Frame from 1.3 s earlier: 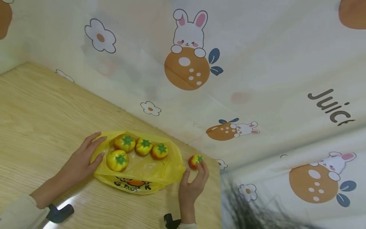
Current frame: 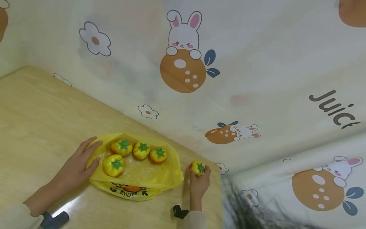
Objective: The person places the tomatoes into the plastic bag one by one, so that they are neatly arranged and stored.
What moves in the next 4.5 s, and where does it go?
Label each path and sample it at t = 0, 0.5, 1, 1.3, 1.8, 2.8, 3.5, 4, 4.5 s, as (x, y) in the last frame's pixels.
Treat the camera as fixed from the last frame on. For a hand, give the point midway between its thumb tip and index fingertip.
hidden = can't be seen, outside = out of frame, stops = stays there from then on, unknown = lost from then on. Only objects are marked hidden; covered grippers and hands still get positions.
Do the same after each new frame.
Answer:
yellow-red tomato with green top: (197, 169) (199, 167) (202, 162) (201, 157) (189, 153) (148, 162) (138, 168) (137, 168) (135, 170)
right hand: (204, 165) (204, 166) (207, 162) (205, 160) (193, 157) (153, 165) (144, 168) stops

